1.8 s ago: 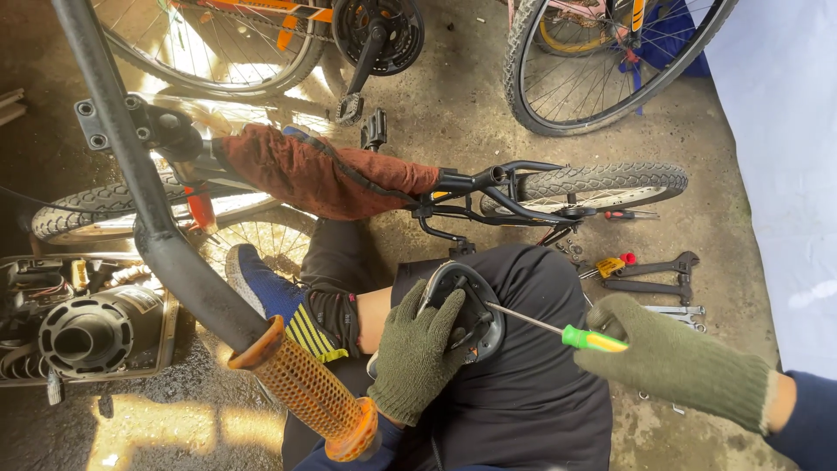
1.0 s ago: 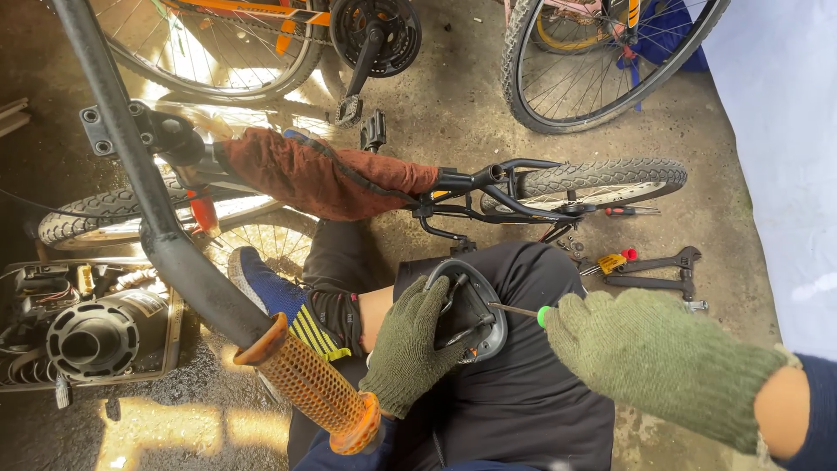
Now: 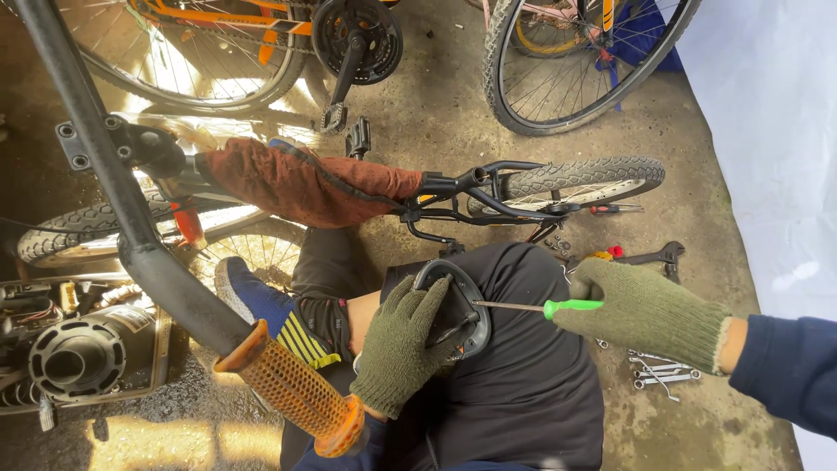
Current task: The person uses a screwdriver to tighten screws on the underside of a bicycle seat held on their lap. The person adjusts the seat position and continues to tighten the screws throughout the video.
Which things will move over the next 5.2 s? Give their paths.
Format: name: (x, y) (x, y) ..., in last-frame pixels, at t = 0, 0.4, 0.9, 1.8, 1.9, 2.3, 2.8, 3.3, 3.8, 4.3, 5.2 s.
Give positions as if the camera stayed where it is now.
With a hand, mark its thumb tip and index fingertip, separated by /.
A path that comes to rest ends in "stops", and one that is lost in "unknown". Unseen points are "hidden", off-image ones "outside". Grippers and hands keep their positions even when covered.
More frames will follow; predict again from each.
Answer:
green-handled screwdriver: (545, 309) (524, 299) (528, 307) (526, 311) (523, 311) (526, 304) (533, 307) (532, 308) (533, 299) (525, 307) (510, 324)
left hand: (458, 342)/(446, 280) (457, 337)/(443, 285) (452, 339)/(443, 287) (457, 339)/(444, 289) (457, 336)/(443, 286) (454, 335)/(445, 288) (454, 340)/(447, 287) (455, 336)/(445, 289) (452, 339)/(445, 288) (451, 337)/(444, 287) (458, 345)/(432, 296)
right hand: (558, 323)/(582, 315) (556, 326)/(539, 296) (575, 332)/(548, 312) (597, 341)/(539, 312) (595, 339)/(531, 313) (544, 320)/(549, 317) (554, 338)/(545, 306) (555, 328)/(545, 311) (541, 310)/(556, 300) (582, 334)/(536, 315) (504, 349)/(508, 334)

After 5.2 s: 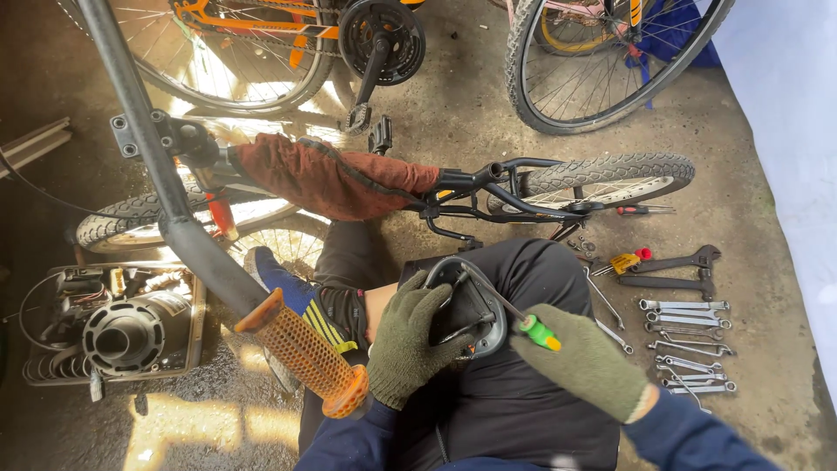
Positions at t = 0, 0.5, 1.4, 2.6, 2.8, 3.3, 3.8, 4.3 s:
green-handled screwdriver: (526, 322) (492, 291) (496, 284) (468, 280) (467, 283) stops
black bicycle seat: (456, 314) (441, 316) (439, 290) stops
left hand: (471, 340)/(447, 290) (421, 366)/(405, 298) (428, 305)/(406, 261) (401, 296)/(397, 267) (402, 297)/(396, 268) (404, 297)/(400, 270) (406, 298)/(403, 268) (402, 297)/(397, 271)
right hand: (518, 347)/(524, 332) (482, 317)/(490, 299) (486, 314)/(486, 296) (475, 297)/(479, 283) (477, 295)/(482, 287) (479, 299)/(484, 291) (482, 307)/(482, 287) (482, 306)/(476, 278)

